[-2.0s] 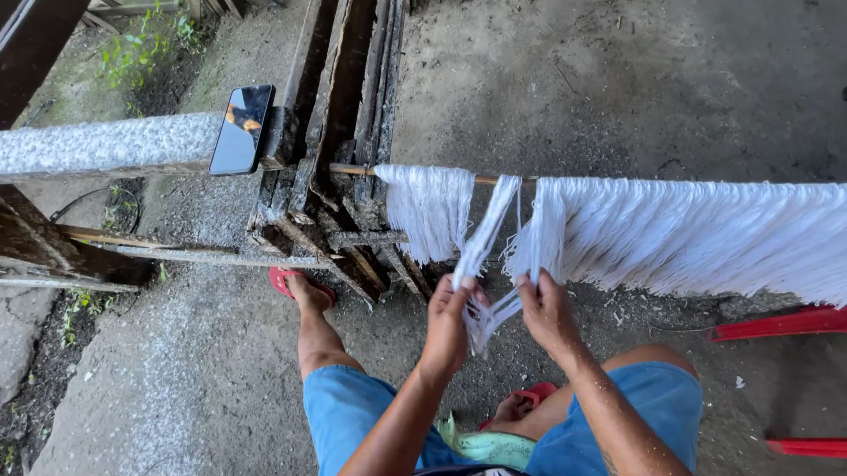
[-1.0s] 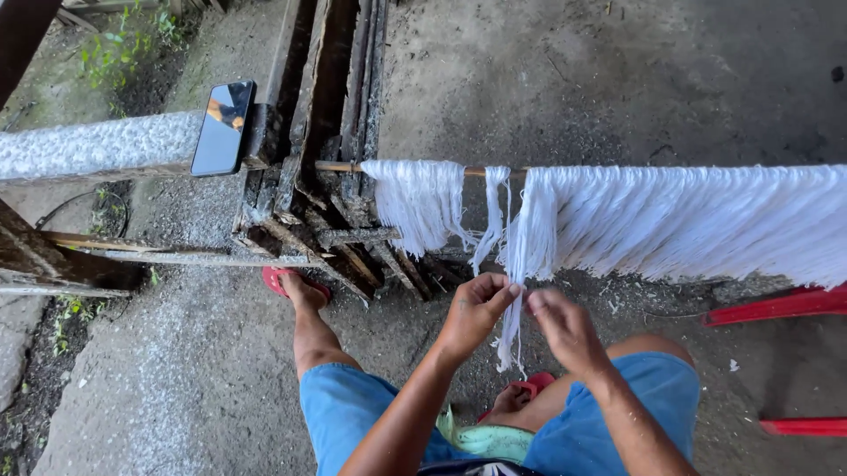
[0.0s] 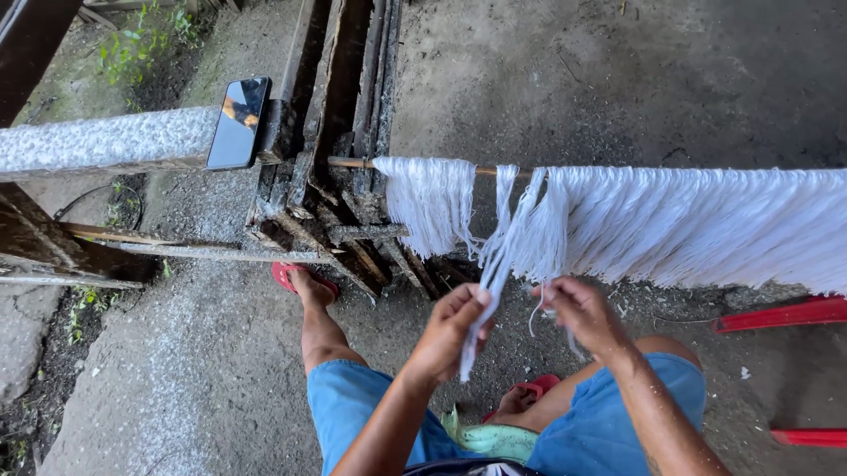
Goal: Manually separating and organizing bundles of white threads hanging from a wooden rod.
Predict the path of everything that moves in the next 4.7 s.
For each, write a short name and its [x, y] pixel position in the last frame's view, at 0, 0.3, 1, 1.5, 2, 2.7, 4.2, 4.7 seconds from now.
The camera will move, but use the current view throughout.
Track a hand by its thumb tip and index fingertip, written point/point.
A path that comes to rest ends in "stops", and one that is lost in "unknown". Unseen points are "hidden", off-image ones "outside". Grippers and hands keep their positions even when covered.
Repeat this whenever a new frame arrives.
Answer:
left hand: [486, 296]/[494, 302] [498, 299]/[499, 311] [497, 288]/[501, 279] [530, 289]/[532, 291] [528, 312]/[522, 312] [507, 292]/[509, 300] [533, 284]/[524, 296] [531, 303]/[521, 311]
right hand: [546, 291]/[537, 295] [518, 290]/[513, 290] [547, 306]/[544, 302] [578, 288]/[547, 288] [558, 297]/[552, 307] [525, 297]/[519, 306] [531, 284]/[529, 286] [526, 296]/[524, 295]

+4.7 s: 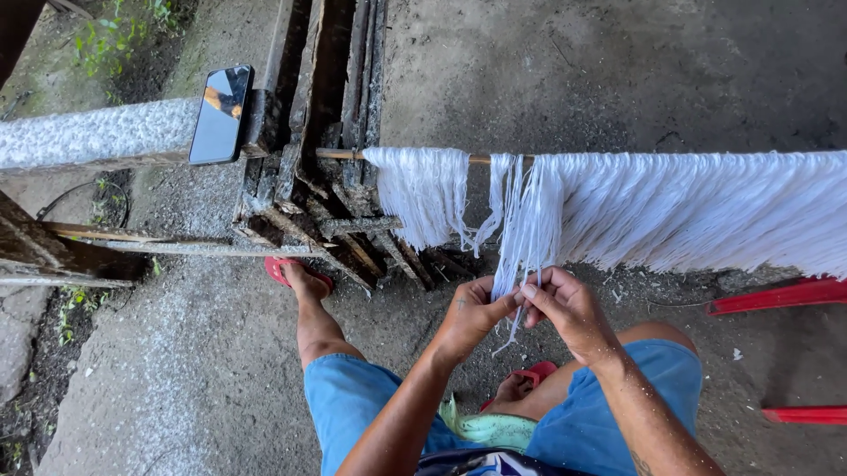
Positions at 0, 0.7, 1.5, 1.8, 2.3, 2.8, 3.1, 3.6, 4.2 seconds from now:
left hand: [530, 294]/[520, 303] [527, 306]/[519, 318] [482, 286]/[486, 293] [496, 279]/[498, 287] [517, 292]/[512, 285] [513, 305]/[506, 308] [502, 281]/[497, 283] [455, 270]/[461, 274] [513, 321]/[510, 317]
right hand: [524, 287]/[522, 286] [536, 269]/[529, 261] [550, 259]/[542, 262] [498, 272]/[502, 278] [503, 277]/[513, 287] [512, 265]/[514, 270] [499, 269]/[504, 277] [515, 278]/[514, 286] [507, 302]/[508, 295]

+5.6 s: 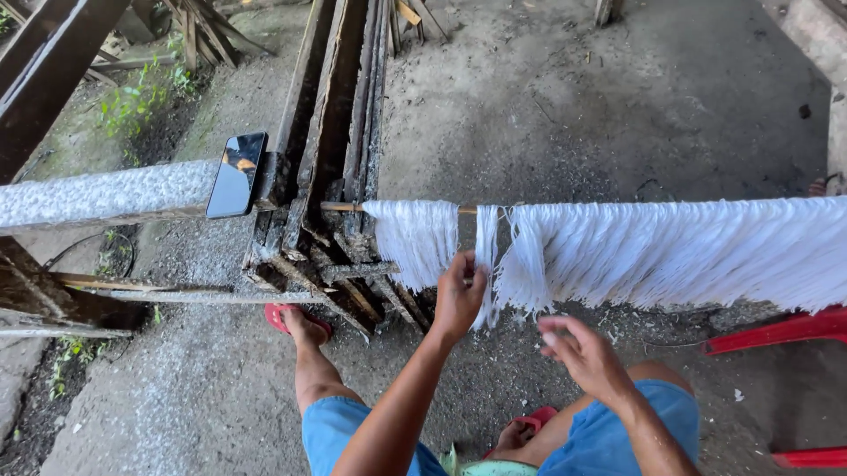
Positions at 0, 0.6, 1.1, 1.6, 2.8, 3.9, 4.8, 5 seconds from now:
thin bundle of white threads: [486, 260] [455, 258] [470, 276] [474, 273] [485, 274] [484, 281] [488, 277] [481, 282]
left hand: [484, 271]/[482, 264] [428, 264]/[430, 264] [455, 330]/[464, 347] [450, 316]/[439, 299] [484, 314]/[486, 313] [489, 345]/[487, 352] [491, 320]/[498, 320] [489, 334]/[485, 347]
right hand: [547, 337]/[539, 320] [499, 271]/[500, 277] [468, 316]/[473, 325] [475, 324]/[482, 327] [505, 337]/[514, 339] [489, 334]/[489, 339] [520, 328]/[521, 331] [528, 307]/[538, 314]

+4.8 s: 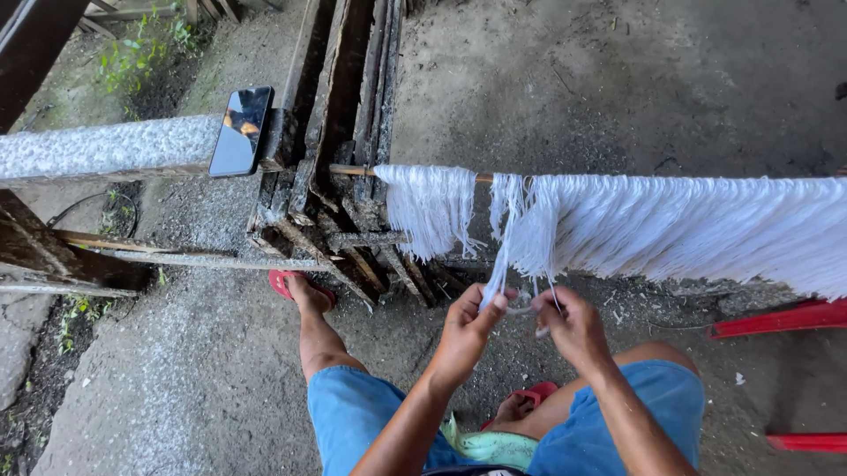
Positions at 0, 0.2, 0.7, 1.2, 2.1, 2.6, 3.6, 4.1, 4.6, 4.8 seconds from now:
thin bundle of white threads: [504, 251] [500, 256] [501, 245] [496, 247] [509, 252] [517, 250] [513, 243] [510, 235] [506, 248] [560, 233]
left hand: [504, 295]/[512, 296] [503, 309]/[497, 322] [501, 284]/[499, 290] [485, 285]/[486, 290] [489, 304]/[485, 315] [486, 292]/[486, 287] [500, 267]/[502, 281] [460, 271]/[466, 286] [496, 347]/[511, 360] [484, 361]/[497, 378]
right hand: [532, 304]/[532, 308] [540, 284]/[551, 292] [506, 273]/[511, 281] [525, 276]/[524, 274] [493, 295]/[494, 301] [514, 296]/[515, 295] [505, 279]/[505, 286] [547, 273]/[540, 267] [504, 306]/[503, 318] [603, 298]/[594, 321]

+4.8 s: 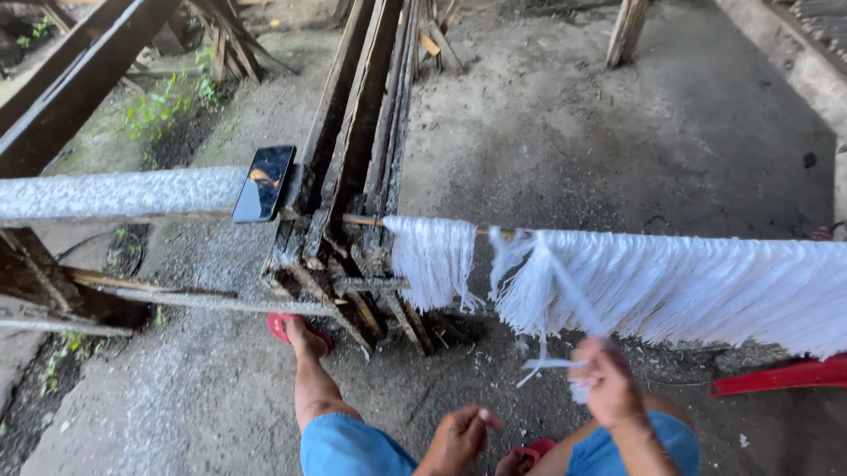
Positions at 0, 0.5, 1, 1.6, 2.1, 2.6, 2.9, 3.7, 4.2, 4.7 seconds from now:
thin bundle of white threads: [556, 284] [508, 260] [494, 280] [485, 275] [487, 292] [482, 292] [473, 296] [488, 299] [488, 299] [486, 312]
left hand: [484, 411]/[497, 429] [496, 273]/[496, 259] [492, 278]/[490, 288] [464, 260]/[466, 259] [465, 274]/[483, 282] [475, 319]/[477, 346] [462, 343]/[471, 358] [497, 342]/[494, 348] [495, 336]/[483, 346] [495, 350]/[487, 366]
right hand: [598, 348]/[591, 371] [540, 373]/[536, 367] [528, 340]/[517, 319] [510, 255]/[506, 254] [501, 294]/[490, 304] [497, 308]/[497, 320] [475, 324]/[471, 346] [489, 363]/[482, 375] [500, 332]/[500, 336] [524, 329]/[530, 343]

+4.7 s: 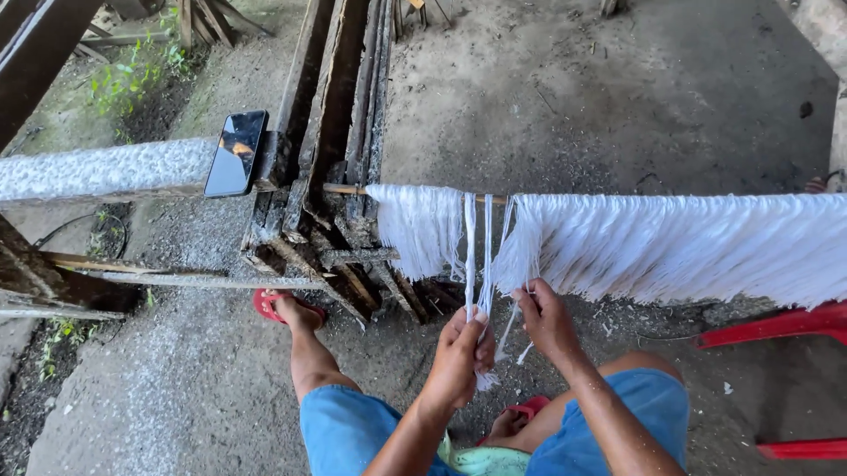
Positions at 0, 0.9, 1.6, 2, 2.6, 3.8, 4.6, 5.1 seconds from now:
thin bundle of white threads: [476, 278] [457, 271] [470, 274] [469, 266] [476, 265] [472, 266] [472, 270] [462, 269]
thick bundle of white threads: [520, 247] [518, 250] [522, 250] [517, 244] [512, 250] [514, 256] [505, 257] [505, 257]
left hand: [486, 315]/[477, 331] [458, 315]/[458, 323] [471, 313]/[475, 331] [472, 323]/[474, 339] [466, 313]/[467, 321] [489, 306]/[486, 305] [479, 331]/[481, 341] [467, 332]/[466, 342]
right hand: [516, 293]/[522, 306] [514, 301]/[513, 303] [491, 286]/[486, 291] [513, 278]/[486, 294] [479, 299]/[473, 301] [490, 309]/[485, 305] [480, 320]/[478, 327] [488, 321]/[479, 316]

